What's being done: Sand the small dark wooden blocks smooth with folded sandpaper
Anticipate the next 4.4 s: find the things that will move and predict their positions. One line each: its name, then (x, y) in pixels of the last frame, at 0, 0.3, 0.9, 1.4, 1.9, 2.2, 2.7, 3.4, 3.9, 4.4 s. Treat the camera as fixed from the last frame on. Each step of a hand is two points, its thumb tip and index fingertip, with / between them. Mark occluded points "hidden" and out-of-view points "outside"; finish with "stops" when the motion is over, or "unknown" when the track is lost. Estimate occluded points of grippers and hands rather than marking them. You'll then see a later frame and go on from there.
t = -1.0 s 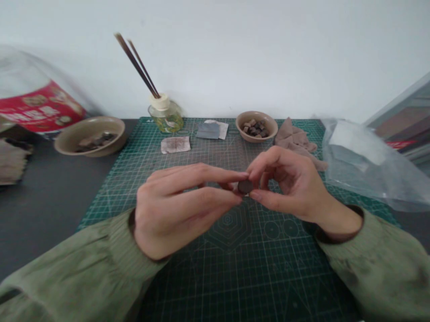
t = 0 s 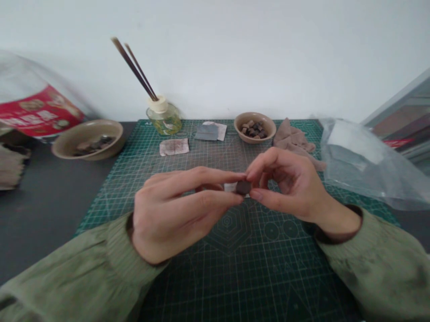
left hand: (234, 201)/(244, 206) (234, 201)/(244, 206) (243, 200)/(245, 183) (239, 194)/(245, 184) (240, 194)/(243, 184) (239, 193)/(241, 183) (239, 199)/(240, 181) (238, 197)/(238, 181) (240, 198)/(236, 178) (239, 197)/(235, 178)
right hand: (246, 209)/(250, 181) (246, 209)/(250, 181) (246, 213)/(250, 183) (248, 214)/(251, 184) (249, 209)/(251, 184) (245, 201)/(244, 182) (250, 189)/(241, 184) (245, 188)/(246, 185) (239, 189)/(245, 187) (238, 188)/(244, 187)

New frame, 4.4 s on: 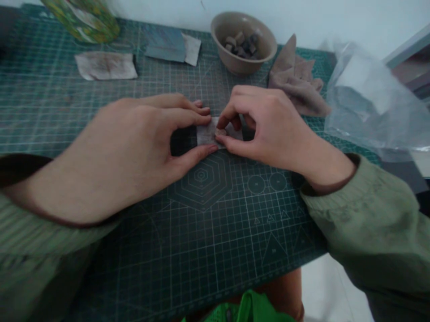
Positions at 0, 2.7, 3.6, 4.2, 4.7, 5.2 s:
small dark wooden block: (220, 133) (224, 134) (215, 136) (218, 107) (220, 117) (223, 120)
left hand: (217, 146)/(213, 123) (214, 147)/(212, 122) (211, 148)/(219, 124) (225, 132)/(222, 95) (216, 127)/(223, 108) (215, 127)/(227, 104)
right hand: (216, 135)/(225, 134) (219, 134)/(222, 132) (222, 138)/(221, 135) (221, 124)/(224, 104) (233, 153)/(224, 110) (234, 154)/(225, 109)

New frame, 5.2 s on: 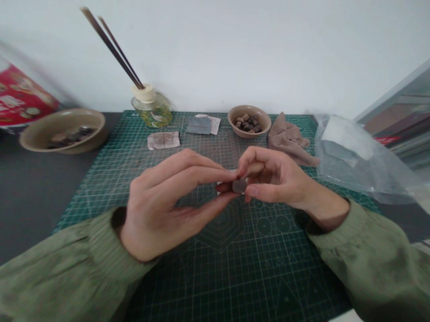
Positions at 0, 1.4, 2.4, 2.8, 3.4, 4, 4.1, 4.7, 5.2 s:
small dark wooden block: (239, 186) (228, 177) hidden hidden (228, 190) stops
brown cloth: (289, 139) (282, 137) (245, 172) (243, 159) (249, 156) (264, 153) (263, 155) (271, 149) (270, 148)
small tan bowl of wooden blocks: (249, 122) (249, 122) (249, 122) (249, 122) (249, 122) (255, 123) (251, 123) (269, 121) (273, 118)
left hand: (235, 190)/(242, 182) (228, 184)/(219, 189) (230, 186)/(234, 178) (229, 190)/(235, 182) (227, 197)/(231, 190) stops
right hand: (246, 207)/(239, 176) (285, 142)/(284, 131) (248, 178)/(240, 172) (251, 153)/(250, 144) (263, 136)/(263, 136) (277, 136)/(275, 123) (273, 139)/(269, 125) (288, 135)/(283, 121) (286, 135)/(279, 119)

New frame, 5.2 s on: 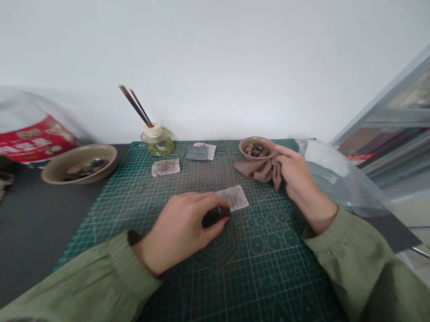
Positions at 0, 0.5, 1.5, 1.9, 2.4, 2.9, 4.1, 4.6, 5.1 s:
small dark wooden block: (224, 212) (225, 212) (224, 196) (223, 194) (222, 191) (225, 196) (220, 192) (227, 195) (230, 204)
brown cloth: (261, 170) (257, 175) (239, 197) (232, 193) (232, 192) (290, 173) (282, 180) stops
left hand: (225, 217)/(229, 210) (224, 217)/(228, 211) (229, 205)/(226, 198) (229, 204)/(227, 200) (226, 202)/(221, 194) (229, 211)/(223, 194) (229, 203)/(223, 191) (229, 205)/(227, 193) (230, 214)/(231, 200)
right hand: (273, 158)/(266, 145) (262, 161)/(259, 157) (238, 191)/(235, 181) (236, 199)/(227, 199) (239, 193)/(230, 197) (296, 168)/(290, 164) (243, 198)/(235, 193) (234, 202)/(231, 191) (236, 209)/(234, 202)

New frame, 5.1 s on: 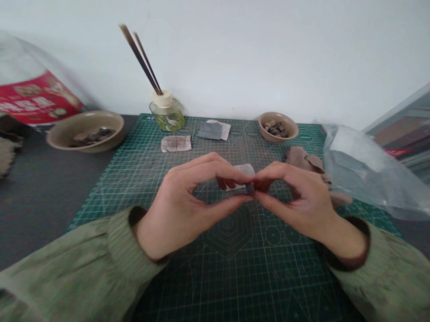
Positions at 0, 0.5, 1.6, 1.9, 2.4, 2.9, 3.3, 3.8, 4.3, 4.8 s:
small dark wooden block: (249, 188) (252, 186) (254, 188) (252, 186) (253, 188) (256, 193) (256, 194) (255, 194) (257, 190) (254, 189)
left hand: (250, 200)/(253, 183) (251, 199)/(255, 181) (246, 197)/(247, 181) (246, 194)/(248, 182) (247, 195)/(253, 185) (251, 203)/(258, 185) (256, 208)/(258, 188) (253, 204)/(253, 198) (253, 200)/(258, 192) (251, 200)/(255, 181)
right hand: (254, 195)/(254, 186) (252, 197)/(256, 188) (255, 199)/(253, 182) (253, 197)/(254, 182) (254, 197)/(254, 181) (255, 204)/(255, 191) (257, 206)/(259, 197) (255, 205)/(253, 190) (257, 201)/(257, 184) (258, 197)/(263, 189)

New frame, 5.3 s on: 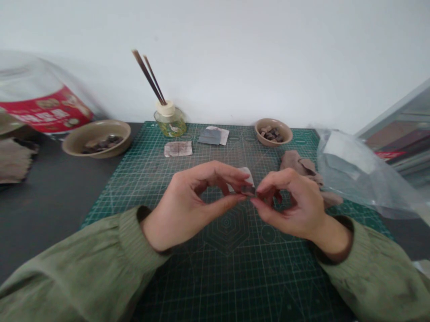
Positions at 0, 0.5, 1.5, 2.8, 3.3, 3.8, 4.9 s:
left hand: (245, 200)/(248, 178) (244, 201)/(245, 187) (248, 206)/(246, 192) (243, 202)/(244, 192) (246, 199)/(244, 192) (247, 203)/(248, 190) (248, 206)/(249, 196)
right hand: (252, 199)/(260, 194) (252, 196)/(253, 194) (246, 198)/(244, 200) (241, 196)/(238, 194) (242, 199)/(240, 194) (250, 204)/(243, 198) (250, 207)/(250, 199)

